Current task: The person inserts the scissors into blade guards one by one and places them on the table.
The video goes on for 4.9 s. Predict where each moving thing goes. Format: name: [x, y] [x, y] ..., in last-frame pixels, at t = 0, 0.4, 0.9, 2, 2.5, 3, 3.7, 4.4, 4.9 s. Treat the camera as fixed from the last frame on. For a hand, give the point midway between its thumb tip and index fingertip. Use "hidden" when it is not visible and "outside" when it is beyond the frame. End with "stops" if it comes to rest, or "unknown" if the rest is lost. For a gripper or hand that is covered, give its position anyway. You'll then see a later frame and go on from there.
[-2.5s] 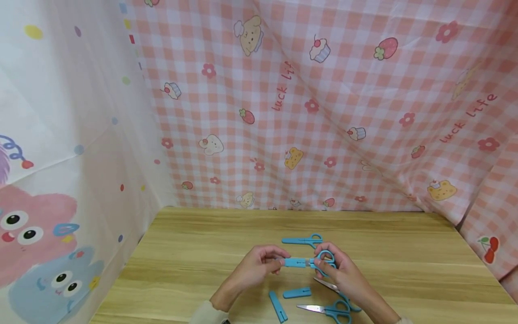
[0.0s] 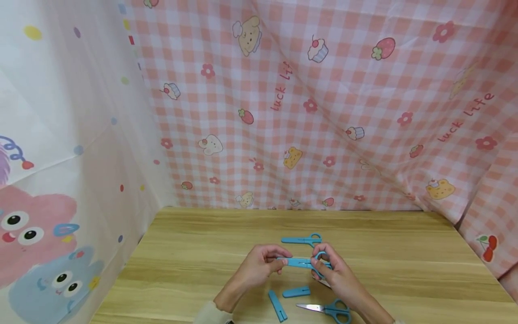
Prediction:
right hand: [307, 252] [308, 250] [310, 250] [313, 248] stops

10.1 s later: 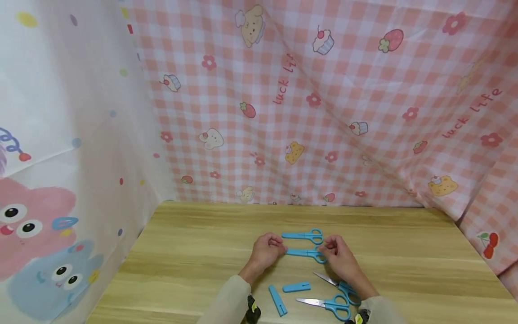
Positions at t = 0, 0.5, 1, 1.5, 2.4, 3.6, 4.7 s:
left hand: [282, 242] [280, 244] [287, 255] [290, 265] [292, 280] [290, 286] [290, 284]
right hand: [319, 241] [324, 246] [330, 256] [333, 268] [338, 281] stops

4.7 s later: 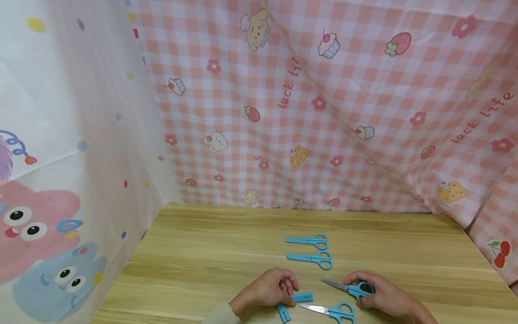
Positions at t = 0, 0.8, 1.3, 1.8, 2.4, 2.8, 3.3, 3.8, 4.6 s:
blue-handled scissors: [349, 289] [351, 285] [351, 281] [348, 275] [346, 271] [344, 269] [344, 267] stops
blue blade guard: [301, 298] [301, 291] [301, 285] [300, 279] [294, 277] [293, 272] [293, 270] [293, 266] [293, 265]
left hand: [293, 290] [294, 285] [294, 280] [293, 274] [292, 268] [292, 266] [292, 263] [290, 260] [292, 259]
right hand: [343, 285] [346, 281] [346, 274] [345, 270] [343, 267] [341, 265] [342, 264] [341, 262] [339, 261]

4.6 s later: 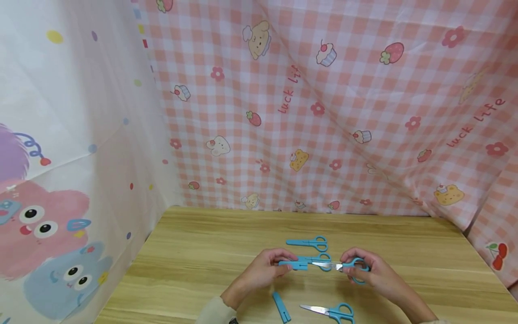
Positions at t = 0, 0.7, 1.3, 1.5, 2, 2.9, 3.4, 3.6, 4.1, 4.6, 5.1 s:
blue-handled scissors: [341, 266] [338, 268] [339, 269] [339, 269] [339, 268] [338, 269] [335, 270] [333, 270] [330, 269] [328, 267] [325, 267]
right hand: [338, 261] [335, 262] [335, 263] [335, 263] [335, 264] [334, 264] [330, 265] [328, 265] [327, 264] [323, 263] [321, 262]

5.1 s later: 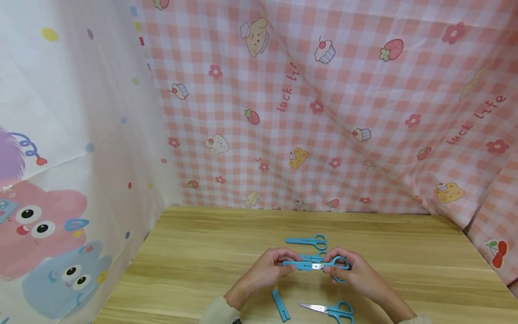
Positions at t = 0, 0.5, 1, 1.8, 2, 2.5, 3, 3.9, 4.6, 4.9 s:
left hand: [297, 259] [297, 259] [296, 258] [293, 255] [293, 255] [292, 255] [291, 254] stops
right hand: [320, 261] [318, 261] [316, 260] [316, 254] [315, 253] stops

